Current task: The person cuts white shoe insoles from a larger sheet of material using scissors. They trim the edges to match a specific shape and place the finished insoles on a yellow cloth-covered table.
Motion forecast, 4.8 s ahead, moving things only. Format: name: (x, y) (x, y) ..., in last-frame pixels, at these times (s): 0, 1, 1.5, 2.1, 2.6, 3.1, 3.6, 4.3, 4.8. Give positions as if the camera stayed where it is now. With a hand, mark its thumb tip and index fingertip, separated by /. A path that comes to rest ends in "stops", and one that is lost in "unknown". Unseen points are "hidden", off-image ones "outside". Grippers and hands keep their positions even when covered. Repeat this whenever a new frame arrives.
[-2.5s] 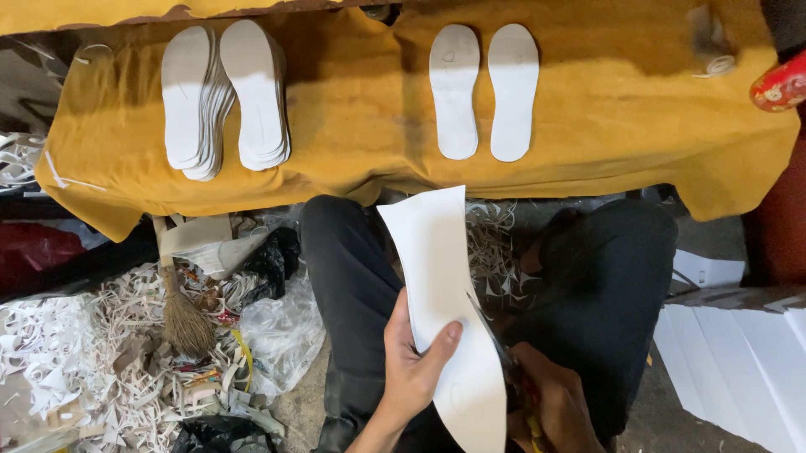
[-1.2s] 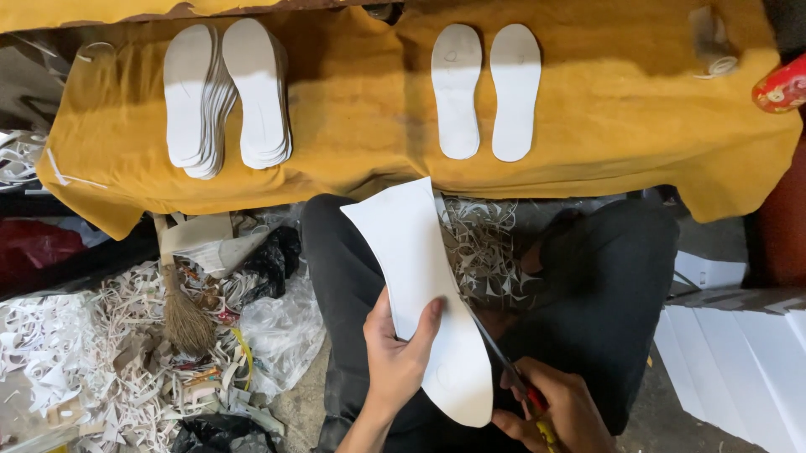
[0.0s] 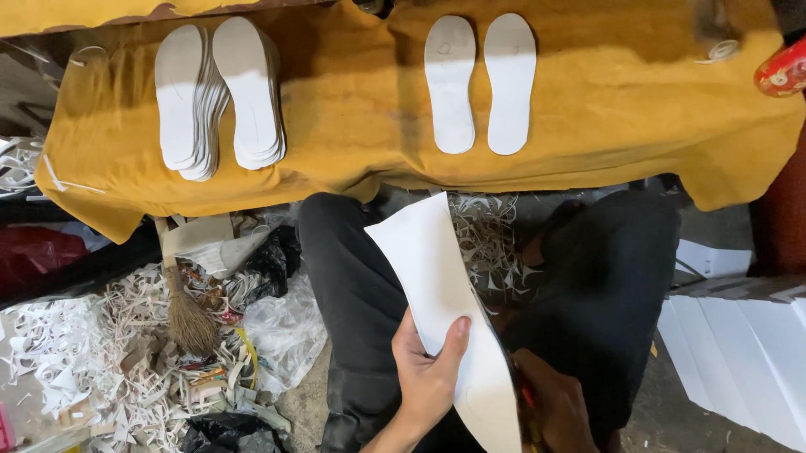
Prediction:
white insole sheet: (447, 315) (438, 306) (420, 293) (421, 307) (440, 320) (442, 323) (444, 324) (448, 331) (448, 334)
scissors with red and yellow handles: (518, 381) (514, 371) (534, 405) (510, 410) (512, 387) (510, 387) (507, 379) (506, 373) (510, 347)
left hand: (462, 319)/(455, 289) (446, 309)/(440, 283) (426, 297)/(423, 277) (422, 298)/(421, 281) (449, 314)/(442, 287) (451, 315)/(447, 292) (439, 290)/(439, 306) (451, 302)/(453, 314) (446, 305)/(446, 316)
right hand: (507, 395)/(510, 397) (487, 403)/(484, 367) (502, 430)/(489, 398) (486, 358)/(472, 380) (493, 344)/(482, 369) (496, 367)/(483, 373) (490, 385)/(475, 376) (490, 381)/(480, 377) (504, 368)/(492, 358)

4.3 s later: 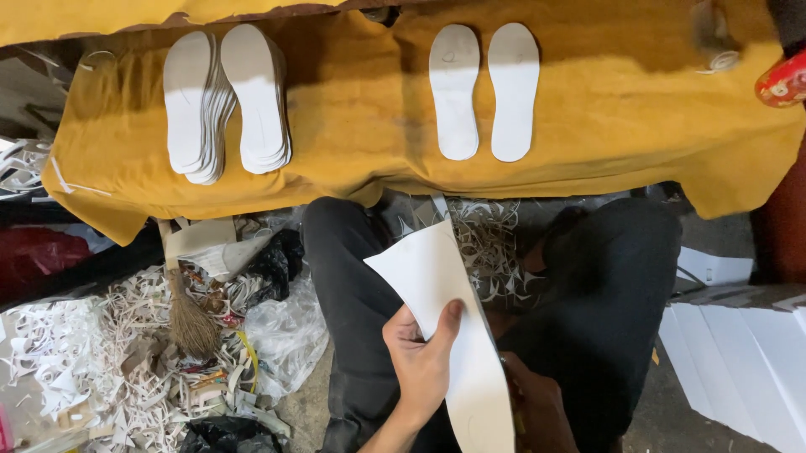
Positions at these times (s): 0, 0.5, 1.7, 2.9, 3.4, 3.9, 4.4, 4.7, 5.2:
white insole sheet: (453, 335) (453, 338) (456, 341) (457, 337) (449, 334) (448, 335) (448, 348) (444, 348) (437, 355)
scissors with red and yellow handles: (509, 377) (513, 351) (514, 356) (514, 362) (514, 358) (514, 358) (519, 358) (524, 360) (535, 366)
left hand: (457, 306)/(458, 318) (451, 309)/(451, 320) (468, 316)/(473, 304) (468, 311)/(471, 305) (462, 310)/(463, 318) (461, 309)/(455, 324) (473, 324)/(463, 345) (465, 330)/(442, 327) (464, 338)/(454, 343)
right hand: (493, 385)/(483, 382) (508, 373)/(495, 363) (499, 403)/(494, 337) (493, 397)/(498, 367) (496, 399)/(500, 369) (498, 397)/(500, 361) (503, 407)/(503, 353) (501, 409)/(512, 366) (509, 413)/(525, 356)

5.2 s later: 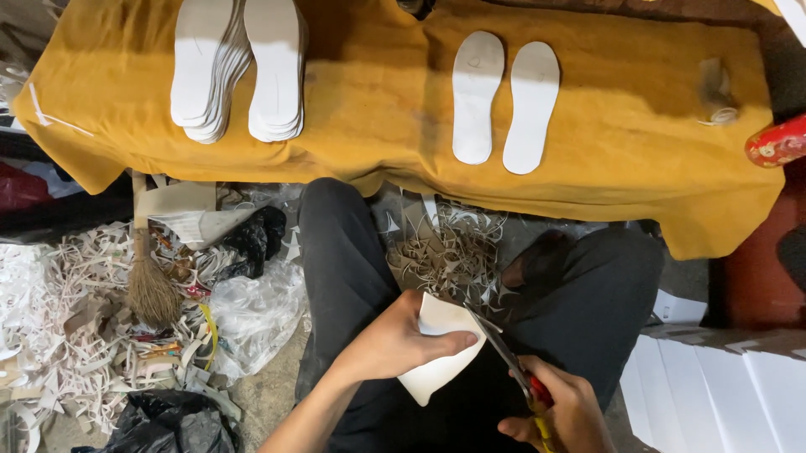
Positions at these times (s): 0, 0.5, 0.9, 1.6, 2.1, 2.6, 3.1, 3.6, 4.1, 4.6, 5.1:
white insole sheet: (443, 350) (450, 354) (450, 333) (450, 299) (438, 316) (431, 313) (435, 313) (438, 306) (440, 303) (436, 287) (442, 278)
scissors with red and yellow handles: (523, 375) (526, 375) (534, 370) (516, 354) (518, 352) (515, 360) (524, 360) (525, 363) (530, 369) (531, 373) (534, 374)
left hand: (473, 336)/(461, 340) (483, 345)/(457, 330) (407, 323)/(437, 326) (487, 311)/(498, 336) (498, 314)/(500, 351) (491, 304)/(497, 342) (507, 312)/(501, 354) (500, 307)/(502, 343) (508, 324)/(495, 362) (493, 312)/(486, 300) (503, 328)/(499, 308)
right hand: (493, 417)/(512, 364) (496, 417)/(515, 361) (502, 406)/(520, 361) (495, 395)/(496, 353) (498, 395)/(499, 347) (491, 396)/(497, 349) (500, 400)/(505, 356) (495, 399)/(513, 362) (501, 407)/(516, 364) (495, 402)/(518, 363) (499, 404)/(523, 357)

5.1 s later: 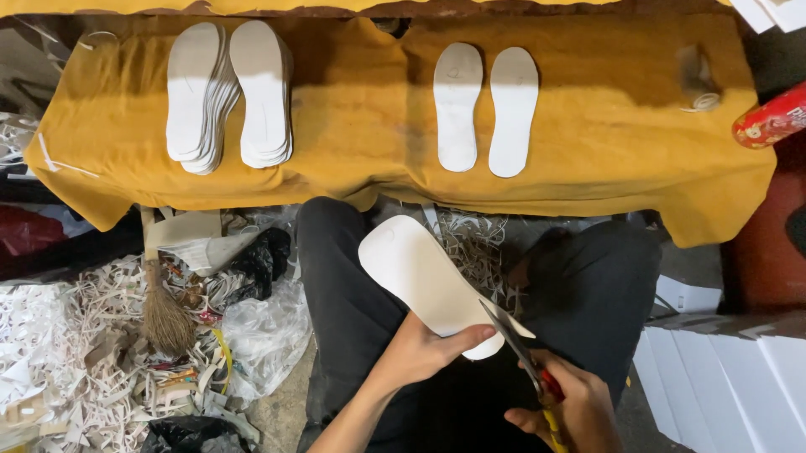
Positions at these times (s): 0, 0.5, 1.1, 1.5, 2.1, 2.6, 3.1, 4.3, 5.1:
white insole sheet: (429, 286) (432, 285) (426, 276) (436, 285) (434, 281) (439, 289) (446, 284) (447, 284) (444, 298)
scissors with red and yellow handles: (535, 374) (537, 376) (524, 376) (524, 377) (514, 382) (503, 380) (510, 383) (506, 376) (498, 375)
left hand: (490, 330)/(488, 311) (456, 301)/(459, 308) (468, 309)/(475, 316) (444, 300)/(452, 320) (457, 308)/(461, 331) (450, 304)/(467, 313) (462, 315)/(466, 337) (455, 290)/(453, 308) (457, 303)/(447, 333)
right hand: (501, 407)/(523, 358) (507, 413)/(533, 368) (488, 407)/(513, 365) (488, 414)/(516, 370) (475, 407)/(498, 378) (461, 415)/(489, 381) (480, 413)/(485, 379) (477, 415)/(489, 375) (482, 379)/(478, 370)

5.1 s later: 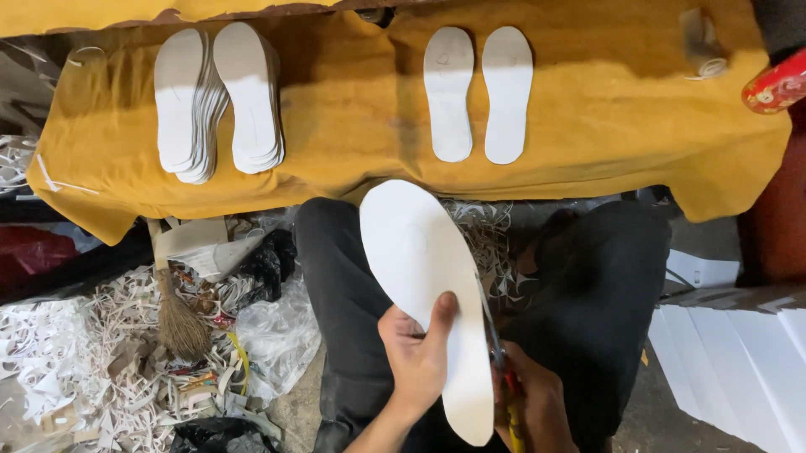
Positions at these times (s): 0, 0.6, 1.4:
white insole sheet: (438, 296) (447, 305) (458, 308)
left hand: (451, 300)/(443, 331) (459, 305)/(433, 349) (468, 308)/(454, 344)
right hand: (486, 373)/(481, 363) (498, 383)/(492, 365) (504, 380)/(506, 369)

